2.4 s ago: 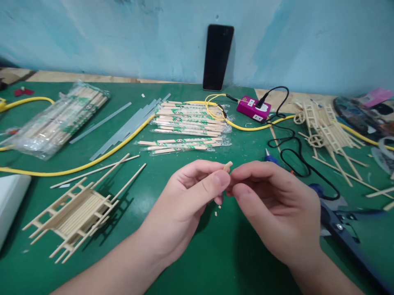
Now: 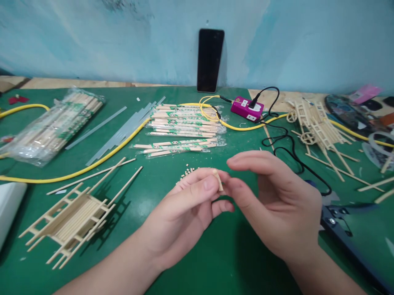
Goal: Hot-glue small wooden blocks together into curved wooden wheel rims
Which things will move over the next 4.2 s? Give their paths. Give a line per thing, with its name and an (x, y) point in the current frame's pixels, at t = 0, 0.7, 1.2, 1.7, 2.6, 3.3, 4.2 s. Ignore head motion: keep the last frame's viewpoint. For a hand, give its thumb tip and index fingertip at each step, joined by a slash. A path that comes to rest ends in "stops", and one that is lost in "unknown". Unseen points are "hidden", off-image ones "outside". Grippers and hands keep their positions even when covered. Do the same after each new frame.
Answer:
curved strip of small wooden blocks: (219, 180) (223, 182) (225, 182) (224, 182) (228, 181) (232, 185) (226, 179)
left hand: (220, 176)/(225, 181) (225, 176)/(228, 181) (230, 179)/(230, 190) (229, 178)/(226, 194) (236, 183)/(228, 195) (237, 188)/(230, 195) (231, 180)/(224, 192)
right hand: (230, 179)/(228, 174) (233, 180)/(232, 187) (247, 171)/(245, 180) (294, 137)/(300, 143) (232, 182)/(229, 184) (245, 173)/(247, 182) (245, 163)/(237, 154)

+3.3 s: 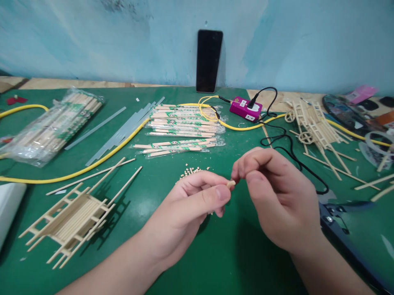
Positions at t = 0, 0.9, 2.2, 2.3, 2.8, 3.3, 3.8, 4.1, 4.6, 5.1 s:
curved strip of small wooden blocks: (230, 184) (224, 178) (223, 190) (223, 191) (222, 194) (224, 199) (227, 203) (226, 204) (224, 200) (220, 194)
left hand: (235, 187)/(229, 194) (229, 179)/(222, 190) (236, 203)/(230, 191) (237, 203)/(230, 190) (240, 206)/(231, 196) (234, 205)/(235, 201) (234, 208)/(237, 206) (232, 202)/(236, 208) (224, 200)/(230, 207) (219, 194)/(226, 200)
right hand: (243, 172)/(244, 181) (244, 162)/(235, 154) (230, 191)/(229, 190) (230, 190)/(229, 192) (231, 194)/(229, 196) (235, 196)/(230, 201) (242, 193)/(234, 201) (248, 188)/(247, 200) (254, 159)/(291, 199) (242, 165)/(233, 179)

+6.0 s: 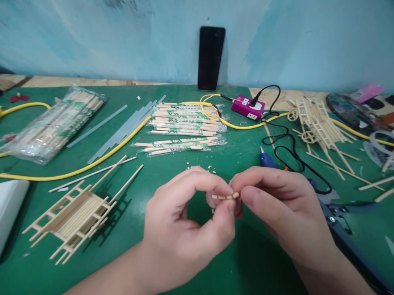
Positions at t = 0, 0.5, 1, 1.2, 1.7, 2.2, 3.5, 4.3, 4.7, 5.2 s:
curved strip of small wooden blocks: (225, 197) (225, 197) (226, 198) (225, 198) (227, 199) (228, 198) (225, 200) (228, 203) (226, 205) (227, 207)
left hand: (227, 198)/(237, 203) (226, 199)/(236, 204) (227, 201)/(238, 204) (227, 200)/(238, 205) (226, 200)/(238, 205) (231, 200)/(242, 202) (228, 202)/(235, 206) (230, 205)/(241, 207) (229, 204)/(242, 210) (235, 209)/(247, 202)
right hand: (232, 186)/(232, 205) (234, 185)/(234, 204) (232, 188)/(233, 205) (233, 188)/(234, 205) (234, 189)/(234, 207) (234, 187)/(236, 206) (234, 191)/(234, 204) (229, 204)/(239, 210) (230, 199)/(239, 213) (234, 205)/(243, 219)

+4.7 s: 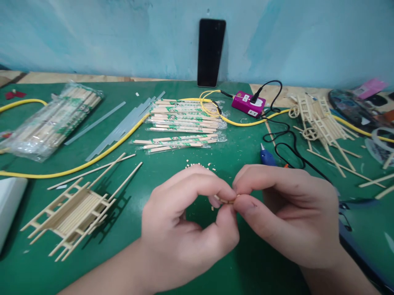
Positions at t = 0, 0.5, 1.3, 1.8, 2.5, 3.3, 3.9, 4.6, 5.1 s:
curved strip of small wooden blocks: (226, 202) (226, 203) (233, 205) (233, 202) (233, 202) (232, 199) (233, 199) (226, 213) (253, 243)
left hand: (229, 201)/(242, 207) (234, 206)/(248, 198) (233, 213)/(249, 210) (242, 204)/(246, 211) (230, 203)/(243, 209) (226, 202)/(241, 209) (228, 204)/(239, 210) (245, 230)/(251, 147) (281, 268)/(299, 185)
right hand: (230, 196)/(238, 210) (233, 202)/(243, 216) (231, 201)/(242, 211) (248, 190)/(239, 207) (234, 198)/(237, 212) (232, 196)/(236, 212) (233, 199)/(235, 213) (234, 173)/(229, 168) (215, 207)/(211, 204)

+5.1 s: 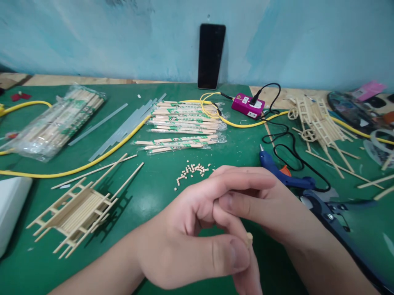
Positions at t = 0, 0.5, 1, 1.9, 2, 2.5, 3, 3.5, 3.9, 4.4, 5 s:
curved strip of small wooden blocks: (249, 238) (218, 185) (181, 150) (191, 155) (191, 155) (195, 161) (207, 195) (205, 197) (201, 192) (201, 194) (203, 195)
left hand: (275, 261)/(292, 184) (230, 192)/(228, 134) (186, 152)/(190, 136) (198, 153)/(200, 145) (197, 152)/(200, 147) (208, 159)/(203, 159) (246, 187)/(242, 187) (255, 199)/(243, 198) (253, 194)/(235, 191) (256, 198)/(242, 189) (240, 193)/(231, 204)
right hand: (214, 205)/(210, 203) (239, 161)/(236, 182) (316, 125)/(305, 166) (268, 222)/(266, 225) (238, 187)/(229, 168) (278, 175)/(286, 169) (289, 177)/(296, 185) (270, 182)/(276, 186) (276, 177)/(275, 181) (267, 179)/(270, 186) (283, 170)/(211, 151)

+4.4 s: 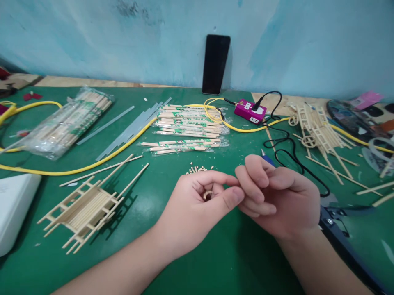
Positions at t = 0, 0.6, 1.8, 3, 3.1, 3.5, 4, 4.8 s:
left hand: (259, 199)/(245, 190) (244, 194)/(234, 205) (222, 155)/(205, 185) (221, 156)/(227, 184) (221, 157)/(234, 181) (220, 166)/(234, 182) (213, 154)/(225, 204) (211, 154)/(224, 178)
right hand: (270, 181)/(273, 188) (285, 172)/(218, 153) (291, 147)/(278, 129) (227, 172)/(222, 174) (228, 169)/(226, 175) (264, 147)/(255, 168) (226, 185)/(227, 184) (307, 158)/(289, 181)

